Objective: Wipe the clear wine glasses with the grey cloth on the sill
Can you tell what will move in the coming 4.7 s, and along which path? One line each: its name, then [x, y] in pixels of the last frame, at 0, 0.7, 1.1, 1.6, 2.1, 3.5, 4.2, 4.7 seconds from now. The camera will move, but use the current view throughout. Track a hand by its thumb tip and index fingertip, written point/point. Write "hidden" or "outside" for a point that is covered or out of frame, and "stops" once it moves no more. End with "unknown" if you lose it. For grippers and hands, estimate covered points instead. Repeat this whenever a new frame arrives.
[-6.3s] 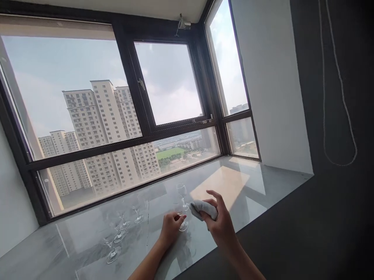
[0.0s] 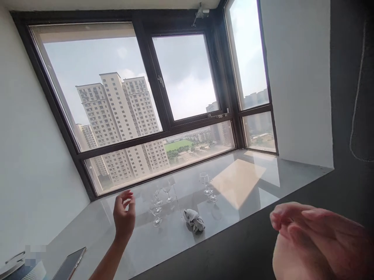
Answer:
grey cloth: [193, 221] [202, 209] [207, 198] [218, 189] [225, 200] [226, 194] hidden hidden
clear wine glass: [156, 213] [178, 202] [200, 197] [207, 200] [209, 196] [206, 203] [214, 201] [220, 200]
left hand: [133, 195]/[129, 190] [180, 201]/[180, 197] [194, 197]/[199, 193] [200, 201]/[204, 198] [206, 202]/[208, 198] [210, 205]/[212, 206] unknown

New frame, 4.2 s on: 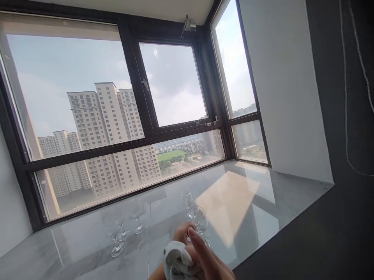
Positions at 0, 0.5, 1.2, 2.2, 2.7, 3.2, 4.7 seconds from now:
grey cloth: hidden hidden [147, 248] [160, 227] [158, 234] [146, 239] [146, 252]
clear wine glass: [194, 236] [202, 234] stops
clear wine glass: [116, 240] [116, 240] [144, 237] [147, 239] [146, 234] [147, 243] hidden

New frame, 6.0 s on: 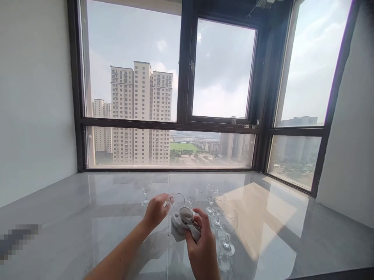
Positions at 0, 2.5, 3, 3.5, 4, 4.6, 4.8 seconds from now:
grey cloth: [185, 224] [161, 224] [155, 231] [167, 229] [180, 221] [218, 218] [229, 215]
clear wine glass: [175, 201] [195, 213] [195, 211] [197, 208] stops
clear wine glass: [145, 194] [145, 194] [145, 194] [145, 194] [158, 178] [193, 217] [204, 227]
left hand: [171, 200]/[174, 201] [192, 220]/[194, 213] [188, 216]/[187, 209] [144, 183]/[131, 180] [160, 185]/[157, 180] [190, 220]/[191, 222] [193, 226]/[198, 220]
right hand: [189, 227]/[192, 210] [160, 245]/[164, 214] [159, 248]/[159, 217] [172, 246]/[170, 217] [182, 235]/[184, 210] [223, 222]/[223, 206] [232, 218]/[235, 205]

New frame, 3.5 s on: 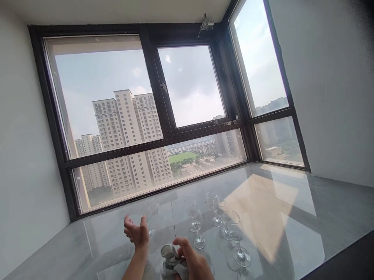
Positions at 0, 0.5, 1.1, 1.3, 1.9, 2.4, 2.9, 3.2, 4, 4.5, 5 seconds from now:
grey cloth: [172, 261] [183, 248] [214, 233] [224, 226] [226, 235] [229, 224] [257, 215] [261, 214] [257, 229] stops
clear wine glass: [148, 223] [154, 204] [195, 238] [208, 246] [208, 243] [203, 250] [203, 248] [203, 247] [140, 242] [137, 238] [138, 237]
left hand: [142, 214]/[128, 214] [157, 211]/[155, 205] [192, 242]/[195, 245] [197, 248]/[201, 240] [203, 247]/[206, 243] [216, 260]/[214, 259] [212, 259]/[205, 251] [209, 265]/[207, 257] [145, 254]/[142, 258] [139, 250]/[137, 256] [141, 248]/[139, 258]
right hand: outside/[172, 246] [189, 263]/[184, 234] [220, 236]/[216, 217] [227, 227]/[228, 211] [229, 241]/[222, 216] [233, 224]/[238, 208] [260, 213]/[274, 208] [262, 213]/[277, 208] [260, 227]/[266, 218] [261, 228]/[263, 219] [262, 228]/[263, 219]

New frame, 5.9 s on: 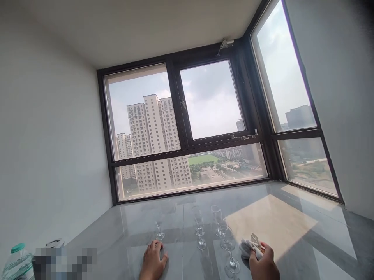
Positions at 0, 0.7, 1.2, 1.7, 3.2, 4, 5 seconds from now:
clear wine glass: [200, 235] [200, 235] [200, 235] [200, 235] [146, 235] [153, 237] [154, 243]
left hand: [164, 254]/[164, 250] [164, 250]/[163, 250] [166, 250]/[166, 249] [190, 257]/[194, 245] [153, 264]/[151, 252] [158, 265]/[159, 251] [208, 240]/[204, 228]
right hand: [255, 247]/[259, 243] [254, 248]/[257, 243] [253, 253]/[253, 243] stops

